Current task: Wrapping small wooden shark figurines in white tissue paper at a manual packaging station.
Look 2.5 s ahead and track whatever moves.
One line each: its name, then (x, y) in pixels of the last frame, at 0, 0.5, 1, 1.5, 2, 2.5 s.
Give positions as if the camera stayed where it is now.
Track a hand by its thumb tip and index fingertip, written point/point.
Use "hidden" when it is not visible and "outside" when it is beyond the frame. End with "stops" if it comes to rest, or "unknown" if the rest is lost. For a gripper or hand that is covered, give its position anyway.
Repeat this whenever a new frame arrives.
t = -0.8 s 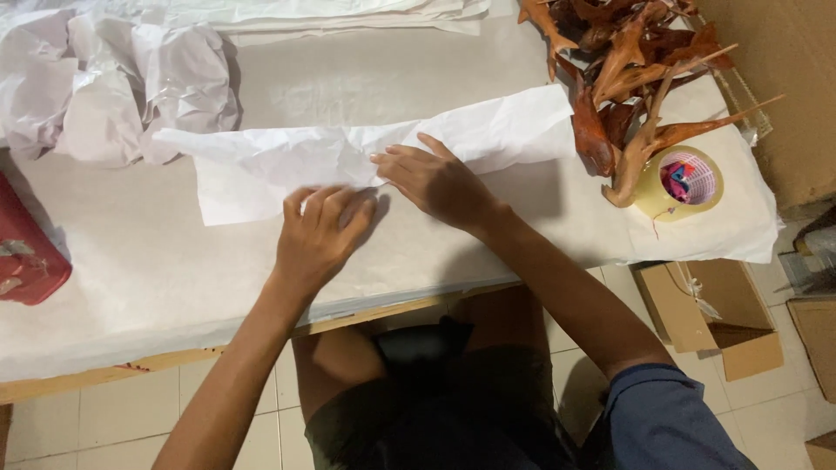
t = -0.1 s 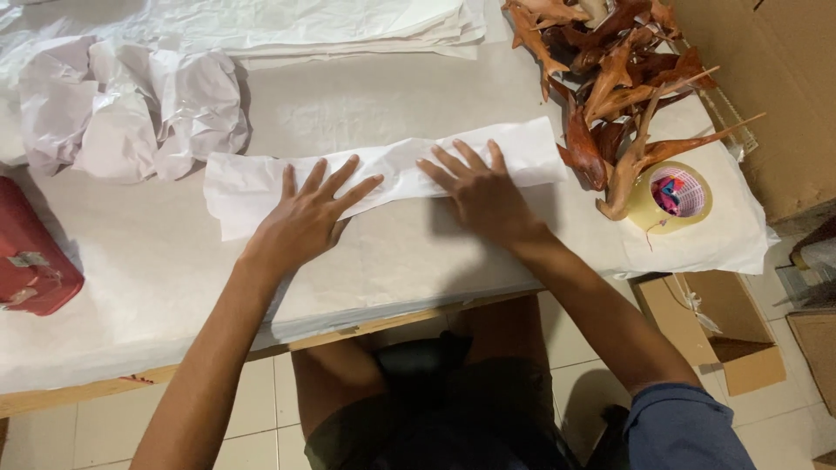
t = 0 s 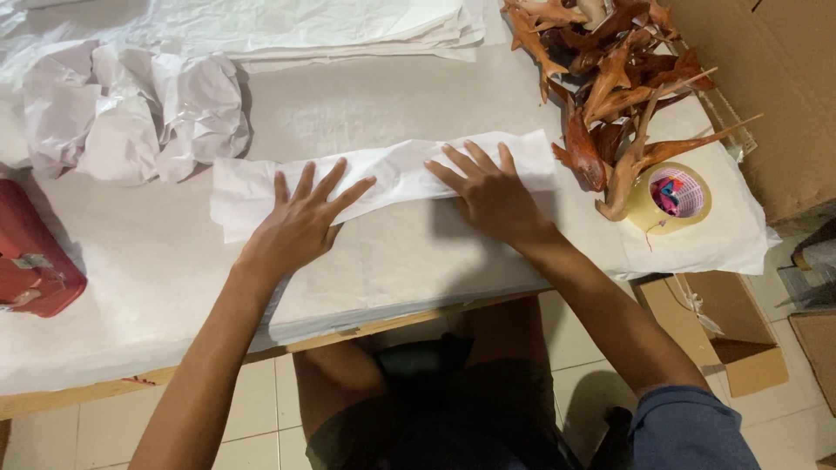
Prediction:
left hand: (340, 222)/(372, 181) (344, 230)/(372, 172) (385, 206)/(411, 172) (385, 203)/(414, 172) (382, 206)/(414, 178) (380, 204)/(406, 173)
right hand: (451, 190)/(429, 165) (465, 188)/(437, 166) (499, 186)/(506, 147) (517, 192)/(506, 188) (475, 147)/(486, 153) (467, 172)/(457, 138)

